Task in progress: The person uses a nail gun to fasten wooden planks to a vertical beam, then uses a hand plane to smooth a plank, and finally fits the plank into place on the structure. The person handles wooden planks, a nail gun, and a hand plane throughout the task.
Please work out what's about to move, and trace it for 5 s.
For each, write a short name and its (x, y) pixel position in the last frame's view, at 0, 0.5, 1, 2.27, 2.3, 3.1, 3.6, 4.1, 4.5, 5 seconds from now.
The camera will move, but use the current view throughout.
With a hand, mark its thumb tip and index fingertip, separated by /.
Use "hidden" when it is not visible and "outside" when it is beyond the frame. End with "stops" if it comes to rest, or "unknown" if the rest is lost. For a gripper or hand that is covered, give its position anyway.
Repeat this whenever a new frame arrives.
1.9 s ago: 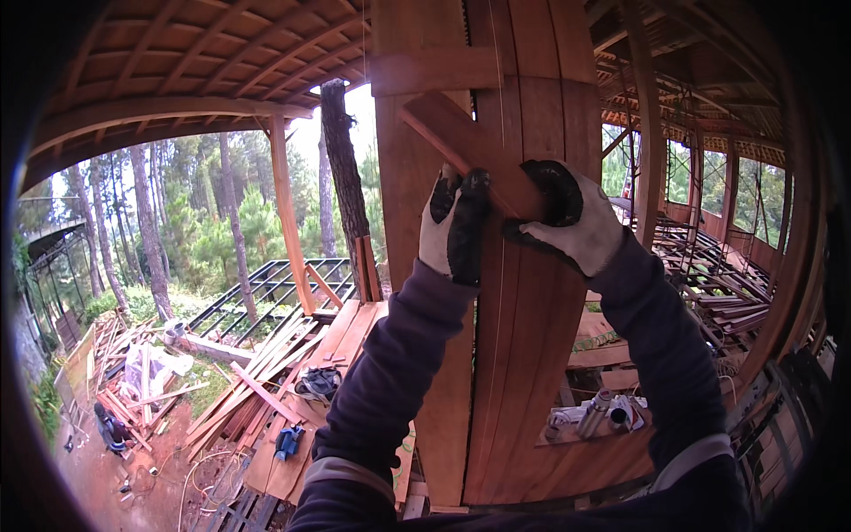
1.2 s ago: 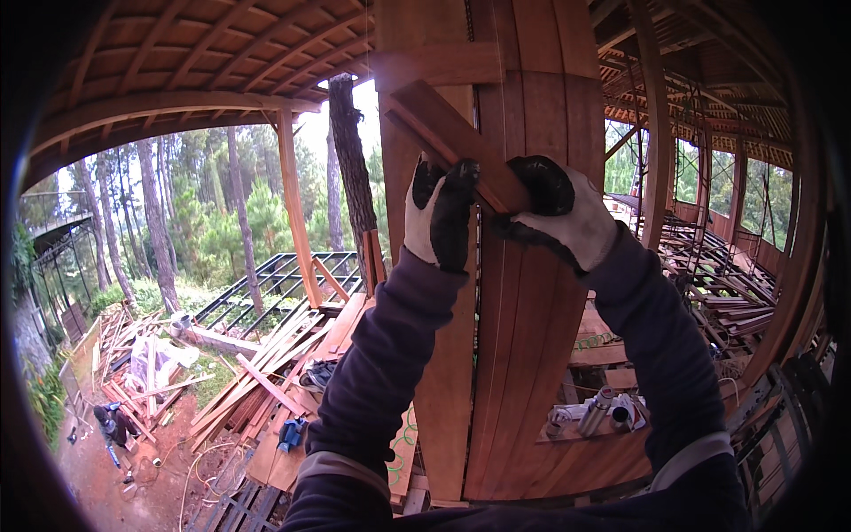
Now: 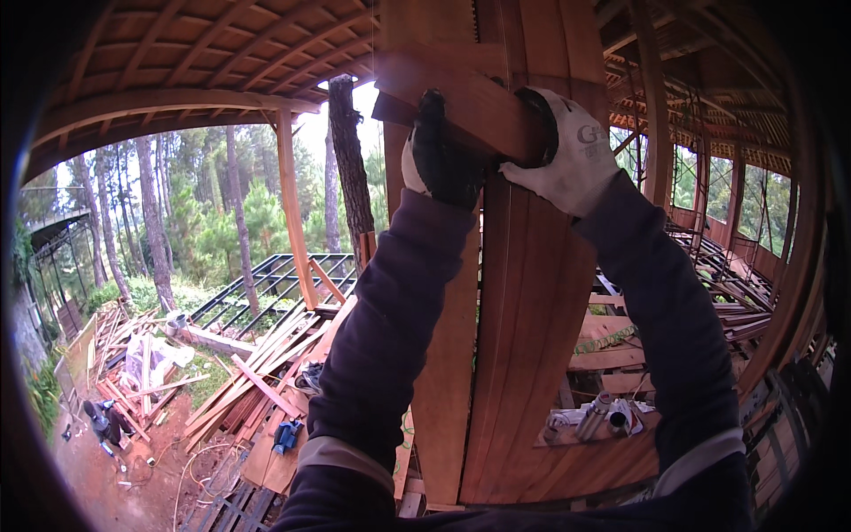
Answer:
thin reddish wooden slat: (463, 106) (455, 60) (433, 63) (435, 65) (438, 62) stops
left hand: (444, 101)/(452, 81) (446, 107)/(418, 84) (470, 122)/(430, 76) (459, 96)/(443, 52) (459, 96)/(443, 51) (455, 95)/(439, 49) (456, 93)/(458, 53) unknown
right hand: (516, 161)/(529, 89) (516, 90)/(512, 27) (492, 74)/(480, 19) (510, 107)/(530, 72) (507, 115)/(524, 85) (512, 93)/(530, 44) (503, 85)/(514, 34) (500, 88)/(511, 31) (505, 85)/(518, 35) (509, 84)/(517, 36)

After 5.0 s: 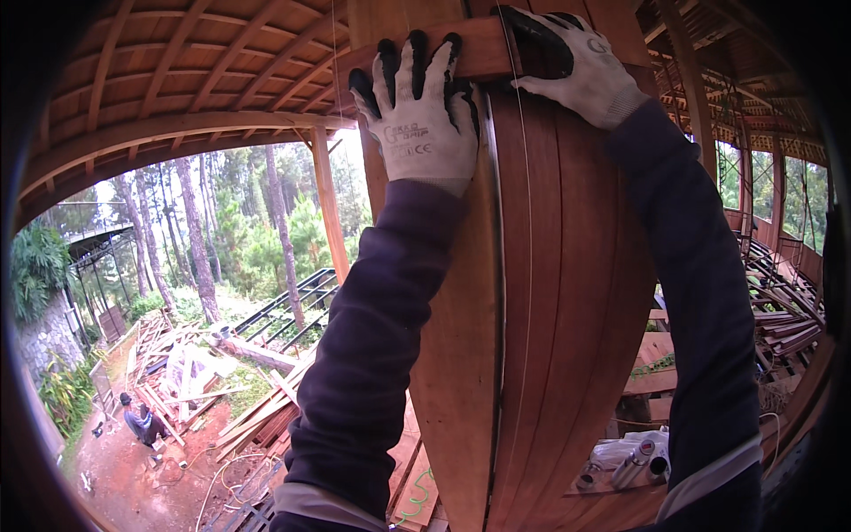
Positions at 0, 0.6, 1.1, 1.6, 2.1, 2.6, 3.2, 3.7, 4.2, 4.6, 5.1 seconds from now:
thin reddish wooden slat: (425, 56) (425, 55) (426, 54) (428, 51) (429, 58) (432, 57) (430, 57) (445, 52) (425, 95) (370, 343) (465, 482)
thin brown wooden slat: hidden hidden hidden hidden hidden hidden hidden hidden hidden (382, 342) (472, 479)
right hand: (524, 79)/(522, 13) (520, 82)/(519, 13) (522, 82)/(522, 10) (521, 80)/(522, 10) (538, 75)/(541, 14) (544, 72)/(549, 12) (538, 76)/(542, 14) (528, 79)/(537, 18) (537, 68)/(544, 25) (596, 145)/(585, 86) outside/(528, 511)

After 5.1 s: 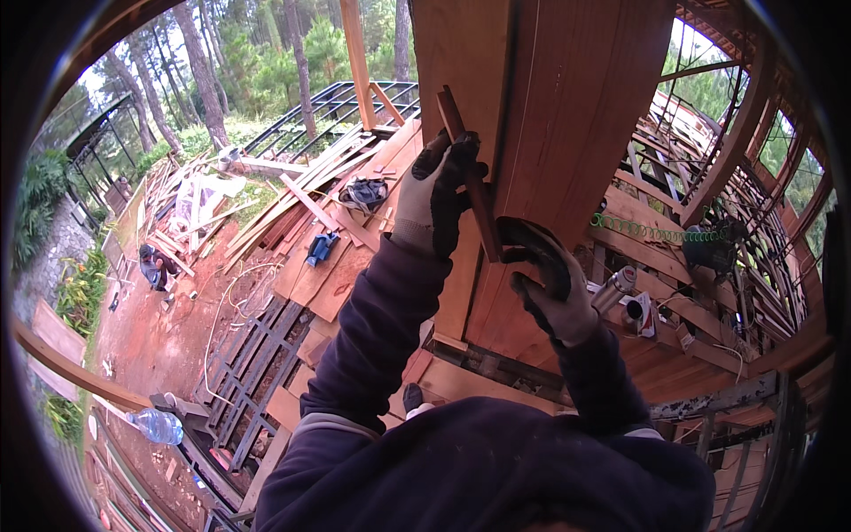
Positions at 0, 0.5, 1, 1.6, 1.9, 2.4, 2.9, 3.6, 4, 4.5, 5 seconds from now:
thin reddish wooden slat: (468, 174) (504, 216) (501, 207) (465, 225) (483, 227) (461, 250) (322, 390) (247, 439) (228, 396) (201, 390) (177, 352)
thin brown wooden slat: (475, 173) (511, 214) (506, 204) (470, 222) (488, 226) hidden hidden (243, 435) (224, 388) (251, 324) (274, 313)
left hand: (458, 140)/(470, 142) (486, 185)/(496, 184) (467, 157)/(453, 136) (416, 183)/(414, 169) (431, 180)/(425, 166) (443, 265)/(448, 249) (313, 387)/(313, 370) (230, 440)/(241, 427) (210, 394)/(225, 386) (186, 386)/(202, 378) (169, 347)/(180, 350)
right hand: (516, 284)/(522, 230) (535, 301)/(560, 268) (542, 284)/(564, 247) (513, 281)/(532, 245) (522, 280)/(535, 247) (512, 302)/(520, 271) (370, 399)/(348, 378) (278, 439)/(265, 429) (250, 390)/(242, 384) (260, 326)/(266, 328) (278, 316)/(285, 318)

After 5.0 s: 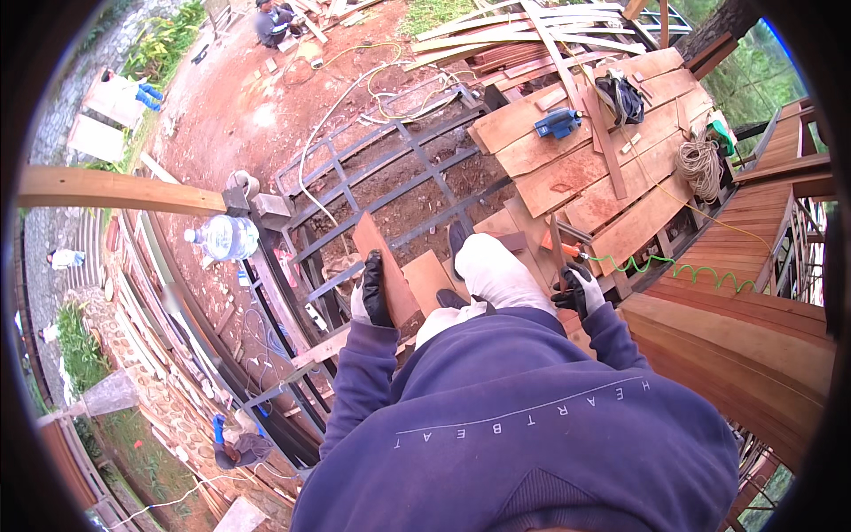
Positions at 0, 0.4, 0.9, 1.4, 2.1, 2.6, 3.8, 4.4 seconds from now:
thin reddish wooden slat: (386, 270) (372, 177) (492, 97) (514, 118) (526, 113) (527, 118) (541, 104) (541, 104)
thin brown wooden slat: (556, 249) (547, 216) (538, 192) (535, 182) (553, 165) stops
blue electric planer: (558, 124) (558, 124) (558, 124) (558, 124) (558, 124) (558, 124) (558, 124) (509, 139)
left hand: (371, 258)/(388, 260) (363, 180)/(367, 176) (483, 97)/(482, 102) (510, 115)/(507, 122) (529, 109)/(521, 104) (549, 115)/(553, 99) (552, 112)/(561, 104) (556, 107)/(562, 98)
right hand: (570, 270)/(565, 263) (547, 228)/(545, 228) (528, 198)/(534, 205) (522, 183)/(536, 191) (519, 135)/(536, 135) (506, 127)/(514, 124) (566, 117)/(573, 121) (503, 129)/(518, 131)

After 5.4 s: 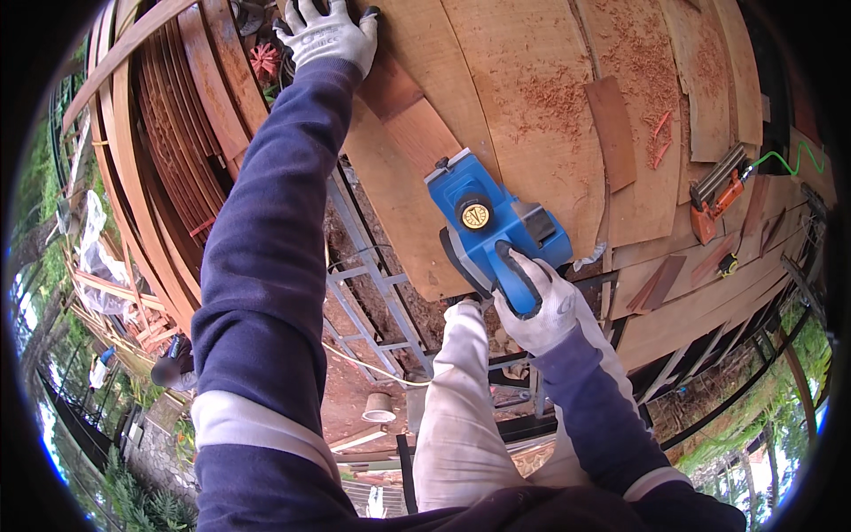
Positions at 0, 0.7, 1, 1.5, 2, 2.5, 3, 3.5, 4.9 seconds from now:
thin reddish wooden slat: (427, 141) (427, 141) (427, 141) (427, 141) (427, 141) (427, 141) (464, 187) (463, 184) (430, 108)
thick reddish wooden block: hidden (376, 65) (374, 65) (377, 68) (361, 67) (346, 66) (334, 58) (334, 58) (338, 53)
blue electric planer: (499, 235) (481, 212) (470, 203) (463, 185) (460, 181) (589, 218) (594, 219) (594, 222) (558, 239)
right hand: (499, 295)/(507, 246) (482, 271)/(490, 222) (471, 261)/(478, 208) (457, 245)/(464, 189) (458, 245)/(466, 188) (598, 267)/(620, 228) (611, 266)/(627, 229) (613, 266)/(629, 229) (561, 296)/(582, 251)

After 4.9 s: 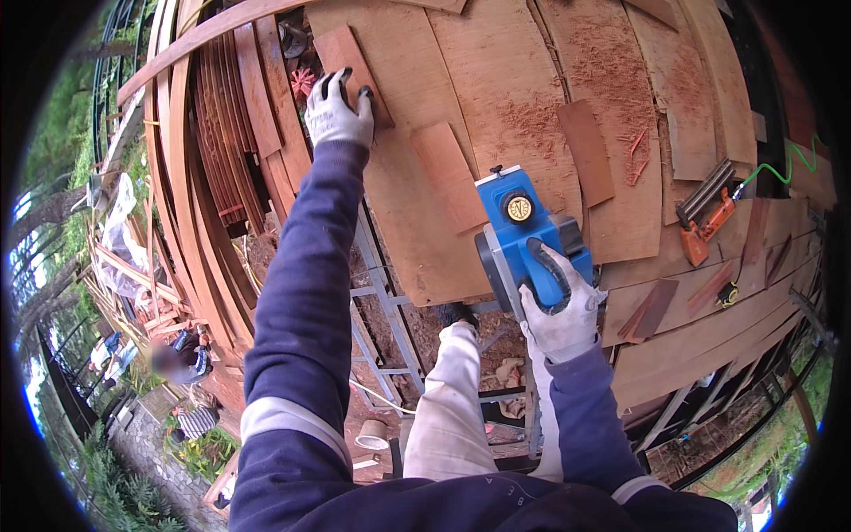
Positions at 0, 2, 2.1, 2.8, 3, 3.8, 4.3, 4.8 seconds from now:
thick reddish wooden block: (355, 80) (358, 70) (356, 72) (370, 84) (371, 84) (345, 200) (425, 223) (424, 217)
blue electric planer: (529, 242) (461, 195) (461, 196) (458, 192) (451, 181) (443, 157) (461, 152) (453, 139)
left hand: (366, 93)/(345, 72) (344, 48)/(318, 49) (341, 49)/(325, 52) (358, 59)/(334, 65) (359, 60)/(334, 66) (319, 184)/(322, 188) (451, 231)/(402, 224) (456, 232)/(401, 221)
right hand: (525, 289)/(542, 244) (463, 238)/(473, 195) (463, 239)/(473, 195) (461, 235)/(468, 193) (454, 223)/(461, 181) (452, 185)/(457, 148) (479, 133)/(491, 111) (469, 115)/(478, 93)

